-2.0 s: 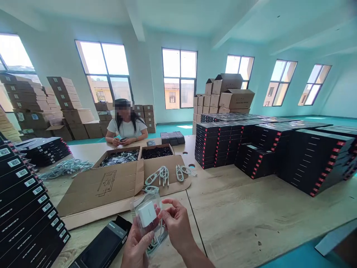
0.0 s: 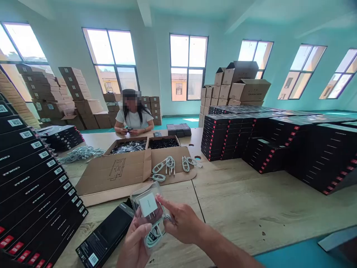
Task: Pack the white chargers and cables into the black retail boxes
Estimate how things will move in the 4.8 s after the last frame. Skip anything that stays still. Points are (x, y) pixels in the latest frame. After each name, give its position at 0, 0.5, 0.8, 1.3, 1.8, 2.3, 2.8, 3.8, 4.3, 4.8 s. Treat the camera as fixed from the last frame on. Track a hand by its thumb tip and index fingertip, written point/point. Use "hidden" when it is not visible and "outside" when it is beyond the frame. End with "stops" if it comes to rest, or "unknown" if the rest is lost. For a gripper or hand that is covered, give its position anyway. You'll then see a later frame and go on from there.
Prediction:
clear tray with white charger and cable: (150, 216) (153, 214) (153, 213) (156, 212) (152, 218) (167, 229) (171, 194) (161, 186) (157, 194) (161, 207)
black retail box: (107, 234) (107, 234) (107, 234) (107, 234) (107, 234) (107, 234) (125, 221) (159, 202) (158, 205) (161, 206)
left hand: (152, 221)/(151, 197) (159, 220)/(153, 198) (158, 218)/(152, 198) (157, 216)/(154, 195) (150, 223)/(152, 202) (160, 221)/(160, 209) (138, 216)/(135, 197) (161, 212)/(151, 182) (165, 212)/(143, 189) (151, 204)/(149, 195)
right hand: (168, 219)/(156, 195) (167, 211)/(158, 196) (167, 207)/(158, 196) (168, 205)/(163, 191) (166, 229)/(166, 202) (176, 200)/(172, 193) (186, 189)/(187, 182) (171, 174)/(165, 168) (162, 196)/(152, 190) (171, 189)/(171, 185)

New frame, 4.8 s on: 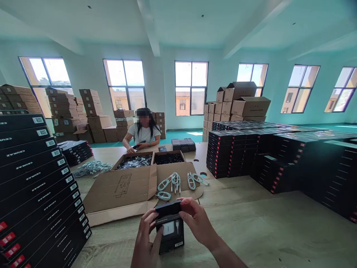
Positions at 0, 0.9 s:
left hand: (158, 225)/(156, 215) (158, 221)/(163, 220)
right hand: (179, 209)/(179, 205) (178, 222)/(174, 219)

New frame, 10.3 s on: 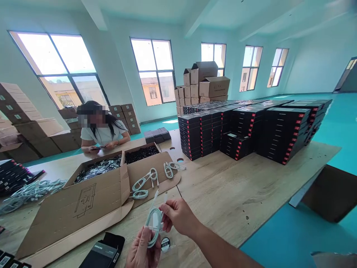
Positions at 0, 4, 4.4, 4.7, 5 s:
coiled white cable: (154, 225) outside outside (158, 266) (162, 244)
right hand: (159, 206)/(161, 218) outside (164, 255)/(153, 252) (170, 247)/(157, 250) (163, 214)/(158, 224)

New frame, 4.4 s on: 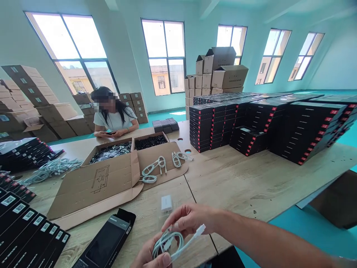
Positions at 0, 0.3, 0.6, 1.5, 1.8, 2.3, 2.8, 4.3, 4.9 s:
coiled white cable: (169, 246) (168, 242) (171, 224) (172, 207) (166, 214) (170, 217) (175, 219) (162, 227) (161, 238)
white charger in clear tray: (166, 204) (166, 204) (166, 204) (154, 200) (149, 204) (152, 204) (158, 199) (147, 213) (150, 215)
right hand: (174, 233)/(163, 229) (179, 227)/(166, 228) (173, 197)/(167, 206) (177, 185)/(171, 183) (163, 211)/(164, 190) (169, 210)/(168, 198) (174, 215)/(172, 197) (167, 205)/(166, 203) (160, 206)/(154, 210)

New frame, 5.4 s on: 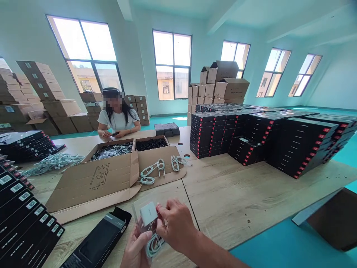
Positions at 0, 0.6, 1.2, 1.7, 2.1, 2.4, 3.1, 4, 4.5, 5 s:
coiled white cable: (156, 245) (153, 241) (151, 228) (143, 229) (149, 235) (152, 242) (155, 208) hidden hidden hidden
white charger in clear tray: (149, 216) (145, 217) (143, 208) (137, 206) (142, 211) (146, 215) (170, 195) (152, 190) (142, 190) (147, 210)
black retail box: (98, 241) (98, 241) (98, 241) (98, 241) (98, 241) (98, 241) (118, 228) (144, 210) (148, 211) (145, 204)
left hand: (153, 227)/(149, 207) (147, 228)/(145, 206) (150, 215)/(144, 196) (136, 219)/(137, 194) (149, 222)/(146, 201) (150, 229)/(149, 206) unknown
right hand: (160, 221)/(154, 208) (164, 222)/(151, 208) (157, 205)/(149, 194) (149, 224)/(152, 192) (153, 224)/(156, 193) (161, 221)/(160, 196) (178, 193)/(179, 185) (163, 189)/(159, 173) (153, 193)/(141, 185) (154, 176)/(151, 179)

